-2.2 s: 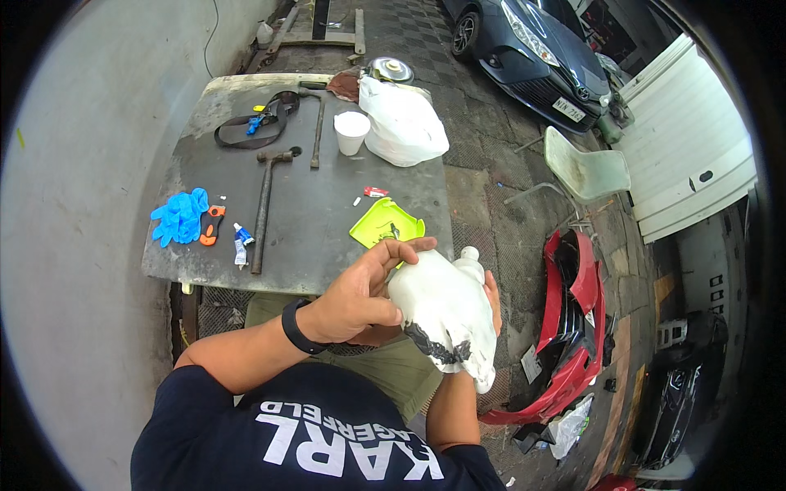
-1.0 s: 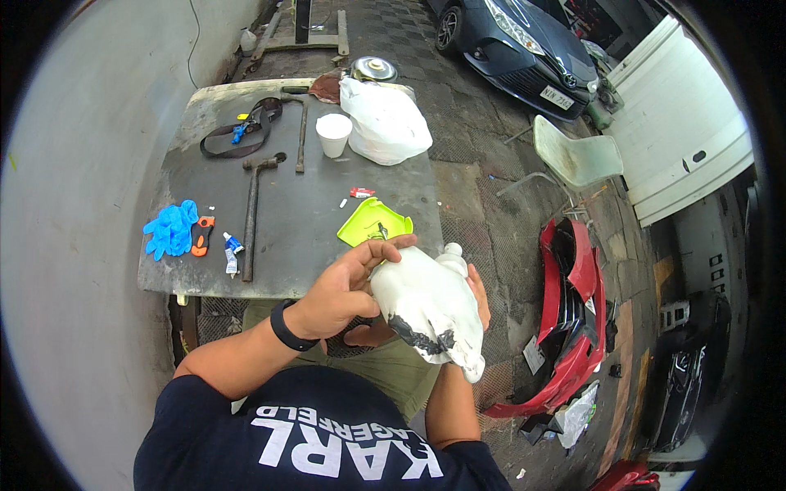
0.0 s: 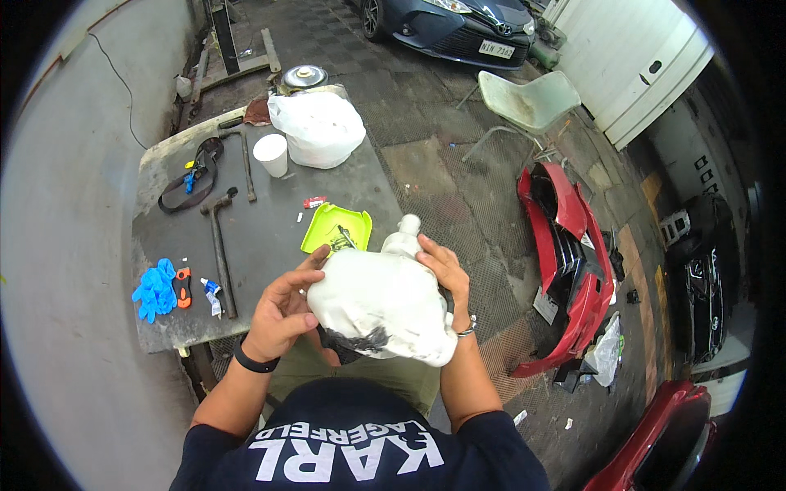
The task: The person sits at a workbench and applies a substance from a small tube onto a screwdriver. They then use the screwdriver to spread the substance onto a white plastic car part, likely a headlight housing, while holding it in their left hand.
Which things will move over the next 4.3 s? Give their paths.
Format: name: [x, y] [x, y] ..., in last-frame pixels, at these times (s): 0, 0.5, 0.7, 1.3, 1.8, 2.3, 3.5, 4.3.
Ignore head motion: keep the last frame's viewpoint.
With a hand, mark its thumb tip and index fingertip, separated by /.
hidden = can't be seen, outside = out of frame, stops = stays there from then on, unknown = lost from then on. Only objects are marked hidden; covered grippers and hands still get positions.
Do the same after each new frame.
white plastic reservoir tank: [383, 301] [373, 313] [372, 313] [371, 316] [342, 267] [290, 241] [128, 277] [155, 236]
left hand: [317, 324]/[323, 274] [305, 323]/[317, 282] [307, 323]/[318, 281] [314, 289]/[334, 275] [271, 290]/[287, 269] [257, 283]/[254, 260] [105, 283]/[122, 274] [126, 233]/[134, 235]
right hand: [412, 277]/[416, 254] [410, 279]/[413, 266] [412, 281]/[414, 268] [420, 284]/[410, 269] [370, 273]/[369, 242] [324, 284]/[334, 271] [343, 360]/[333, 342] [328, 363]/[322, 347]

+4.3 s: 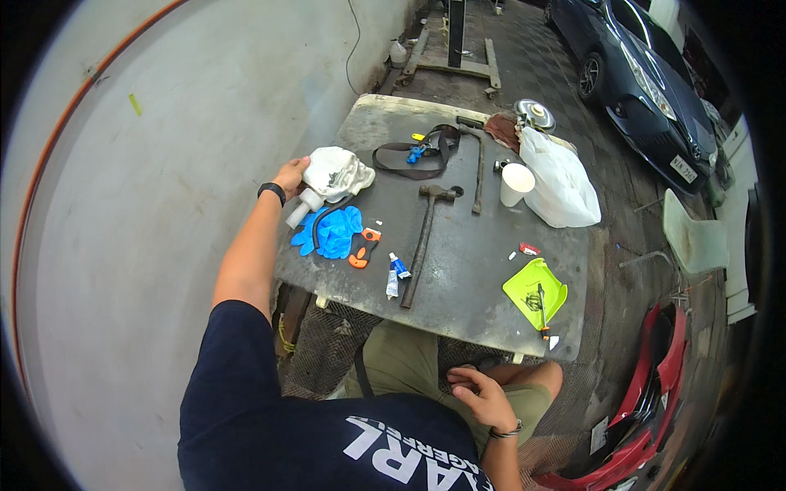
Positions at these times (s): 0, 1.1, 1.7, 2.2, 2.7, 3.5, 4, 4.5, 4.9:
orange and black scraper: [365, 248] [362, 243] [493, 328] [485, 334] [428, 321] [470, 297] [412, 271] [355, 263] [354, 264]
left hand: [308, 156]/[312, 162] [364, 256]/[346, 240] [471, 338]/[486, 310] [465, 345]/[483, 319] [411, 336]/[423, 311] [449, 311]/[462, 285] [406, 286]/[400, 260] [357, 272]/[344, 250] [392, 261]/[381, 251]
right hand: [454, 391]/[453, 373] [462, 390]/[459, 373] [508, 343]/[509, 333] [500, 339]/[495, 340] [445, 328]/[440, 328] [484, 338]/[479, 336] [529, 335]/[527, 330] [536, 331]/[554, 318] [524, 342]/[540, 330]

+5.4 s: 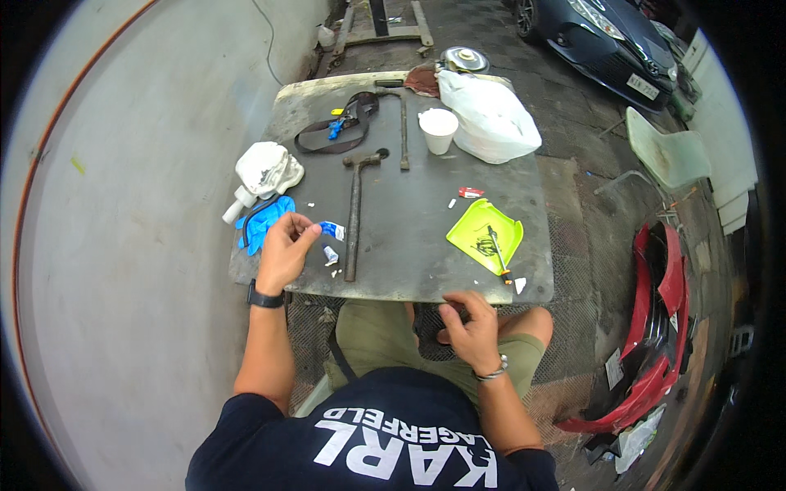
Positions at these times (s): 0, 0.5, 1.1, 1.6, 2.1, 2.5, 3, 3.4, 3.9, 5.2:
small blue adhesive tube: [330, 230] [468, 279] [481, 269] [482, 276] [483, 284] [499, 285] [481, 280] [486, 285] [501, 265] [491, 258]
lime green plastic tray: [485, 236] [485, 236] [485, 236] [485, 236] [485, 236] [485, 236] [485, 236] [485, 236] [487, 232] [471, 250]
left hand: [318, 230]/[311, 229] [463, 292]/[459, 284] [474, 277]/[475, 272] [474, 282]/[472, 282] [479, 290]/[478, 292] [491, 289]/[492, 293] [471, 287]/[473, 288] [475, 294]/[479, 296] [450, 234]/[447, 215] [449, 283]/[445, 256]
right hand: [443, 310]/[448, 298] [475, 280]/[469, 285] [480, 278]/[471, 275] [478, 283]/[468, 285] [481, 293]/[473, 297] [498, 291]/[492, 307] [477, 291]/[469, 292] [483, 290]/[474, 299] [502, 269]/[498, 279] [495, 258]/[489, 272]

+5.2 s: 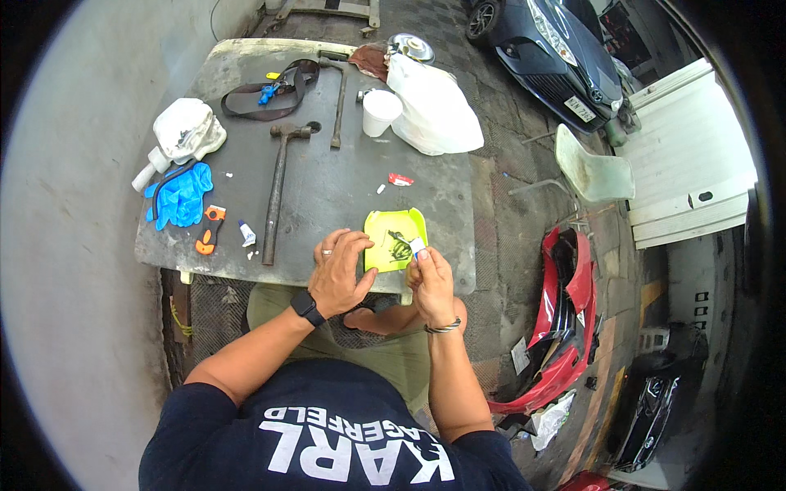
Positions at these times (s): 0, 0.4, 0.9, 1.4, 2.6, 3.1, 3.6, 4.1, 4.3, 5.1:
small blue adhesive tube: [418, 249] [410, 251] [408, 258] [409, 274] [417, 316] [413, 315] [416, 320] [416, 301] [417, 295] [412, 259]
left hand: [371, 272]/[370, 243] [373, 272]/[370, 255] [401, 267]/[400, 266] [405, 274]/[398, 278] [417, 304]/[408, 312] [415, 305]/[398, 306] [418, 310]/[405, 312] [419, 291]/[404, 296] [407, 296]/[391, 294] [382, 299]/[382, 280]
right hand: [421, 250]/[413, 263] [413, 250]/[399, 248] [413, 267]/[407, 264] [414, 275]/[407, 274] [424, 302]/[412, 308] [419, 303]/[410, 307] [424, 308]/[413, 313] [426, 289]/[412, 297] [424, 280]/[413, 285] [412, 258]/[418, 270]

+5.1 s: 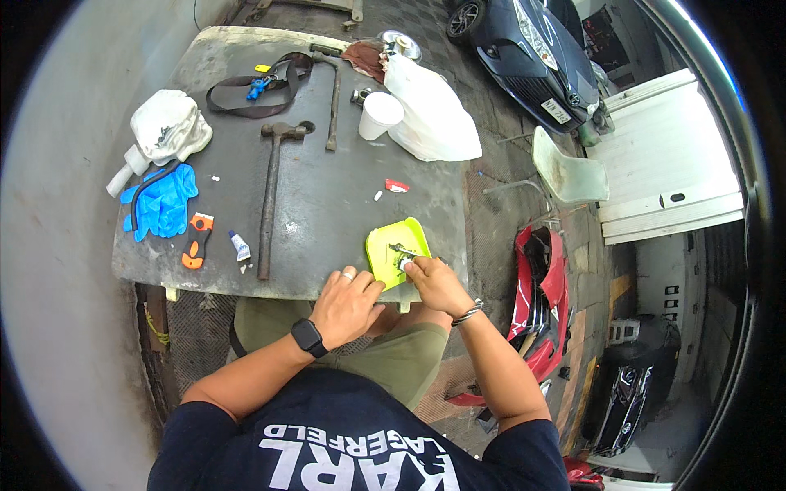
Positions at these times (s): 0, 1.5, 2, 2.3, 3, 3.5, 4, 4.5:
right hand: [407, 265]/[411, 276] [395, 275]/[405, 282] [397, 277]/[405, 280] [399, 273]/[406, 279] stops

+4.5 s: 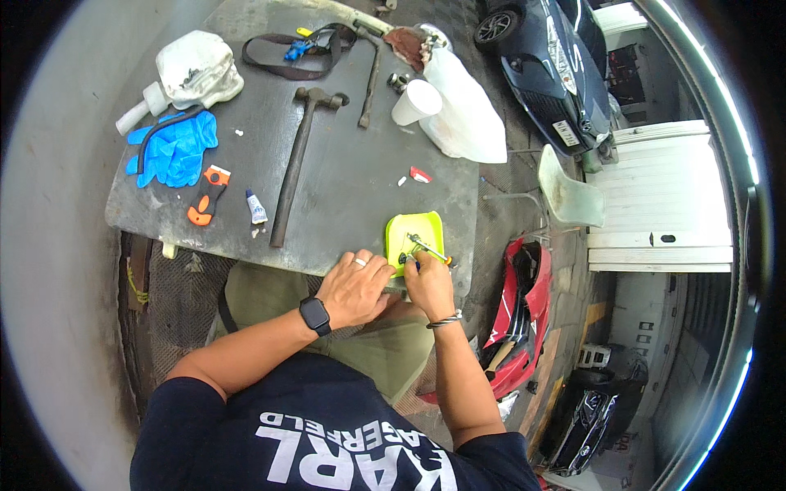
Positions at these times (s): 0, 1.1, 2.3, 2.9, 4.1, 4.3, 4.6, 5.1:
small blue adhesive tube: [414, 263] [426, 263] [425, 278] [432, 286] [424, 279] [419, 276] [427, 280] [426, 289]
left hand: [384, 297]/[390, 272] [419, 267]/[417, 258] [434, 266]/[434, 276] [441, 277]/[434, 285] [433, 287]/[432, 266] [425, 285]/[424, 264] [422, 286]/[425, 266] [426, 295]/[423, 286]
right hand: [410, 261]/[415, 266] [419, 270]/[415, 260] [435, 278]/[437, 268] [455, 292]/[444, 279] [431, 284]/[423, 278] [423, 279]/[421, 274] [434, 287]/[438, 280] [429, 293]/[420, 285]

